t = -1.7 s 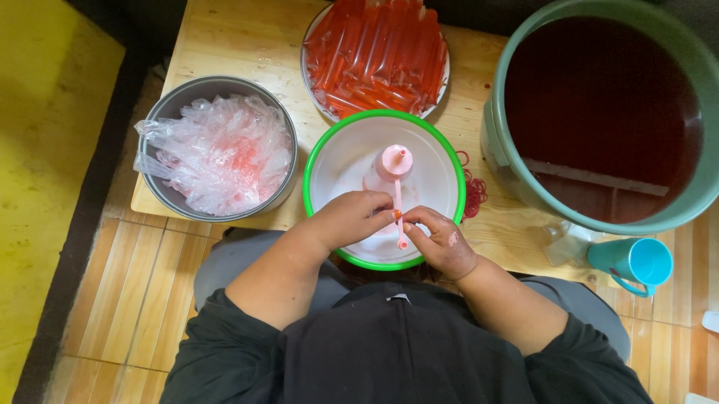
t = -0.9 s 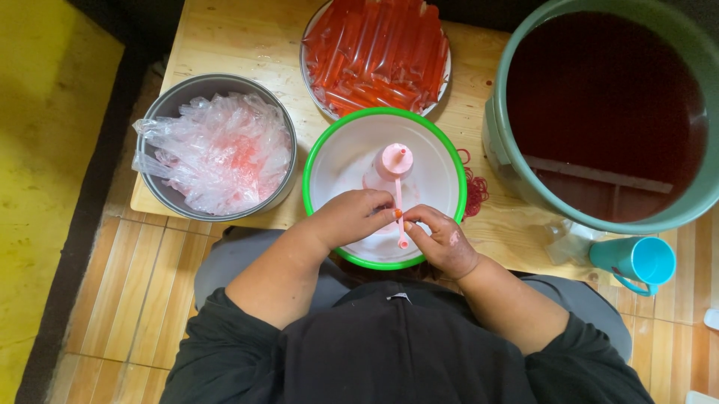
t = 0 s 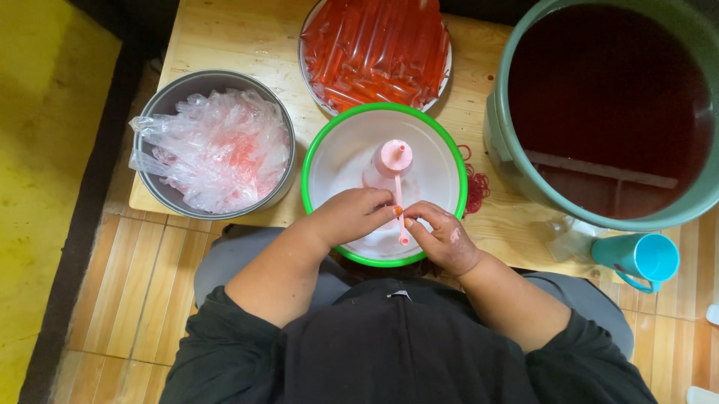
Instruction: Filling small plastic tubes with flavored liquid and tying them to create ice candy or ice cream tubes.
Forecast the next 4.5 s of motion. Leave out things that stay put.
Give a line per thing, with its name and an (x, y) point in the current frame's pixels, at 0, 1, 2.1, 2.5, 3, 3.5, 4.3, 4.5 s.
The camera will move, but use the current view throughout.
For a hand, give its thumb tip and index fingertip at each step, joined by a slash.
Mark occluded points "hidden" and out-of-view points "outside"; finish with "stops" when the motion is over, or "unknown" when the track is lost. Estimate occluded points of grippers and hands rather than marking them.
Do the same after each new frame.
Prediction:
small plastic ice candy tube: (397, 217) (398, 219) (394, 216) (393, 221) (380, 214) (366, 206) (357, 202) (357, 175)
left hand: (397, 211)/(391, 216) (400, 210)/(394, 212) (388, 210)/(387, 215) (397, 211)/(400, 217) (401, 201)/(408, 210) (352, 194)/(375, 177) (357, 177)/(354, 174) (356, 183)/(358, 164)
right hand: (406, 219)/(400, 217) (407, 218)/(403, 213) (408, 213)/(404, 209) (399, 222)/(396, 213) (390, 210)/(393, 208) (414, 195)/(411, 188) (375, 186)/(398, 141) (371, 189)/(393, 145)

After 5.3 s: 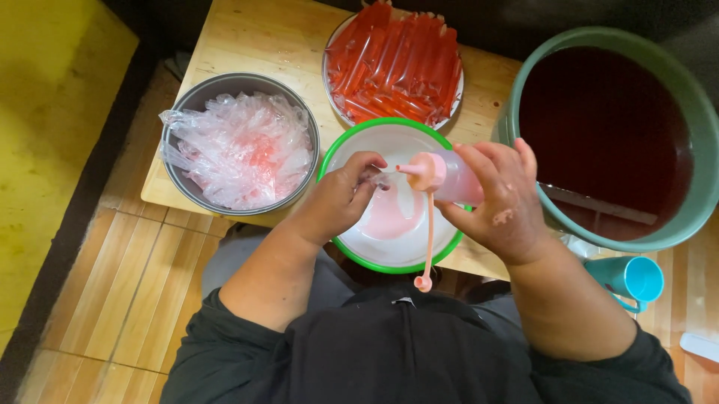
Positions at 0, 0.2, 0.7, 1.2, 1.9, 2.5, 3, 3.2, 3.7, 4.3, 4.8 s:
squeeze bottle with pink cap: (461, 177) (474, 180) (492, 161) (475, 125) (452, 118) (446, 118) (449, 116) (454, 120) (433, 144) (409, 169) (412, 167)
small plastic ice candy tube: (380, 185) (380, 188) (387, 197) (380, 201) (366, 209) (366, 211) (365, 210) (366, 208) (357, 171) (365, 195) (377, 202)
left hand: (374, 186)/(385, 165) (375, 186)/(383, 169) (375, 190)/(387, 182) (387, 188)/(395, 185) (376, 182)/(368, 195) (379, 185)/(389, 190) (377, 183)/(385, 188) (379, 182)/(377, 193) (355, 160)/(366, 158) (372, 176)/(380, 175) (381, 182)/(384, 183)
right hand: (440, 199)/(455, 147) (455, 201)/(457, 152) (469, 171)/(443, 149) (434, 134)/(433, 151) (430, 128)/(415, 144) (418, 132)/(413, 156) (419, 131)/(405, 144) (432, 133)/(412, 147) (419, 177)/(435, 123) (426, 192)/(436, 146) (404, 190)/(396, 169)

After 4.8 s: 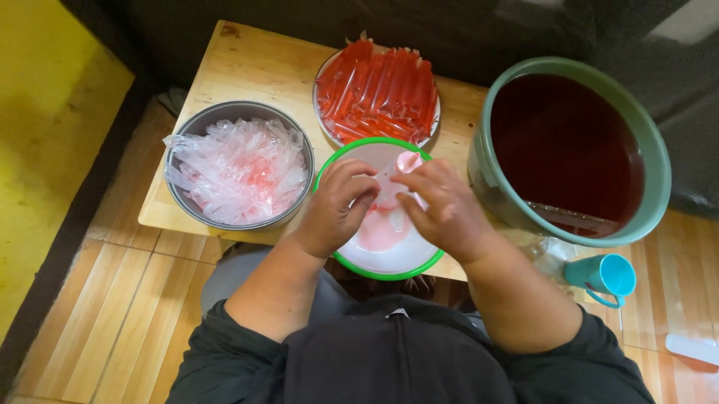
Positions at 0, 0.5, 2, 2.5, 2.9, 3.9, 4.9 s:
small plastic ice candy tube: (372, 208) (367, 225) (385, 222) (390, 230) (401, 235) (431, 293) (592, 207)
red rubber band: hidden hidden hidden hidden (463, 211) (446, 241) hidden
left hand: (374, 190)/(378, 190) (367, 209)/(379, 194) (379, 214)/(387, 215) (377, 219)/(387, 219) (396, 226)/(406, 229) (451, 272)/(452, 277) (538, 216)/(524, 226)
right hand: (396, 197)/(387, 177) (376, 197)/(375, 199) (449, 216)/(451, 207) (447, 201)/(448, 202) (471, 211)/(469, 207) (486, 243)/(482, 254) (442, 318)/(439, 284)

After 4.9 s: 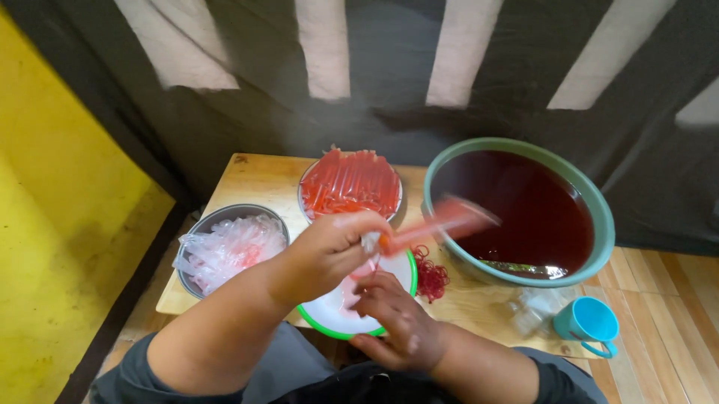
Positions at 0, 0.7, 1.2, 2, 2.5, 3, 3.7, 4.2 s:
small plastic ice candy tube: (425, 230) (369, 243) (403, 228) (372, 247) (417, 248) (367, 281) (352, 294) (341, 303)
left hand: (384, 240)/(388, 251) (361, 241)/(383, 240) (374, 256)/(375, 268) (363, 265)/(388, 258) (364, 279)/(392, 272) (364, 270)/(377, 265) (353, 273)/(364, 270) (354, 283)/(351, 279)
right hand: (353, 339)/(351, 311) (389, 283)/(391, 284) (358, 324)/(359, 301) (367, 319)/(371, 302) (360, 318)/(366, 296) (367, 266)/(358, 255) (361, 266)/(355, 265) (355, 278)/(352, 277)

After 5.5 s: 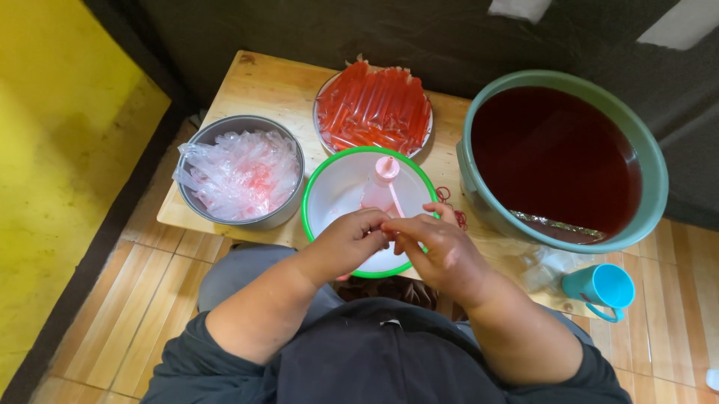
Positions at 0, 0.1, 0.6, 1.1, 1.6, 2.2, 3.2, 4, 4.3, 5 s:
small plastic ice candy tube: (357, 263) (363, 267) (373, 245) hidden hidden (353, 248) (387, 92) hidden hidden hidden
red rubber band: (390, 233) (391, 233) (405, 234) hidden hidden hidden hidden hidden hidden hidden
left hand: (389, 234)/(396, 236) (390, 236)/(401, 238) (390, 242)/(398, 239) (385, 233)/(388, 233) (395, 238)/(388, 232) (349, 204)/(355, 208) (343, 206)/(351, 194) (337, 202)/(347, 196) (329, 196)/(337, 189) (324, 227)/(308, 239)
right hand: (400, 238)/(384, 228) (399, 234)/(387, 225) (414, 247)/(411, 254) (397, 258)/(383, 232) (388, 256)/(383, 225) (413, 244)/(401, 209) (392, 103)/(400, 98) (388, 117)/(383, 99) (416, 172)/(408, 157) (374, 200)/(394, 159)

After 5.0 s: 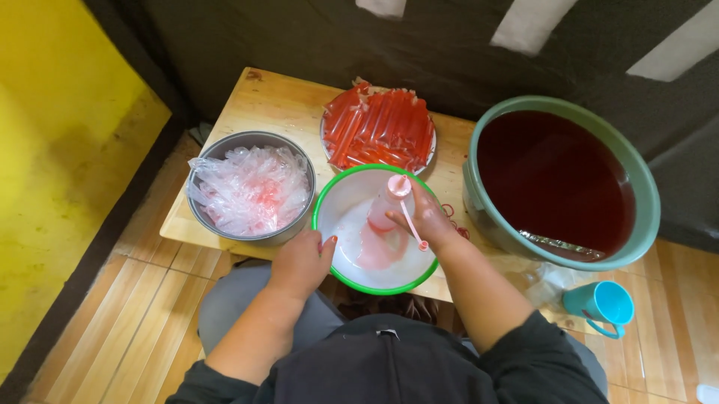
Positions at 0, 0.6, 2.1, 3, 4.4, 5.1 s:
squeeze bottle with pink cap: (390, 203) (436, 214) (538, 290) (501, 278) (424, 296) (413, 310)
white bowl with green rim: (377, 229) (384, 224) (643, 145) (379, 226) (400, 233) (400, 233)
left hand: (335, 242)/(319, 255) (349, 255)/(336, 251) (551, 139)/(549, 102) (344, 256)/(333, 254) (418, 345)/(407, 278) (393, 341)/(396, 287)
right hand: (385, 217)/(404, 177) (423, 232)/(443, 191) (538, 306)/(550, 260) (499, 290)/(512, 246) (491, 297)/(434, 259) (487, 289)/(440, 294)

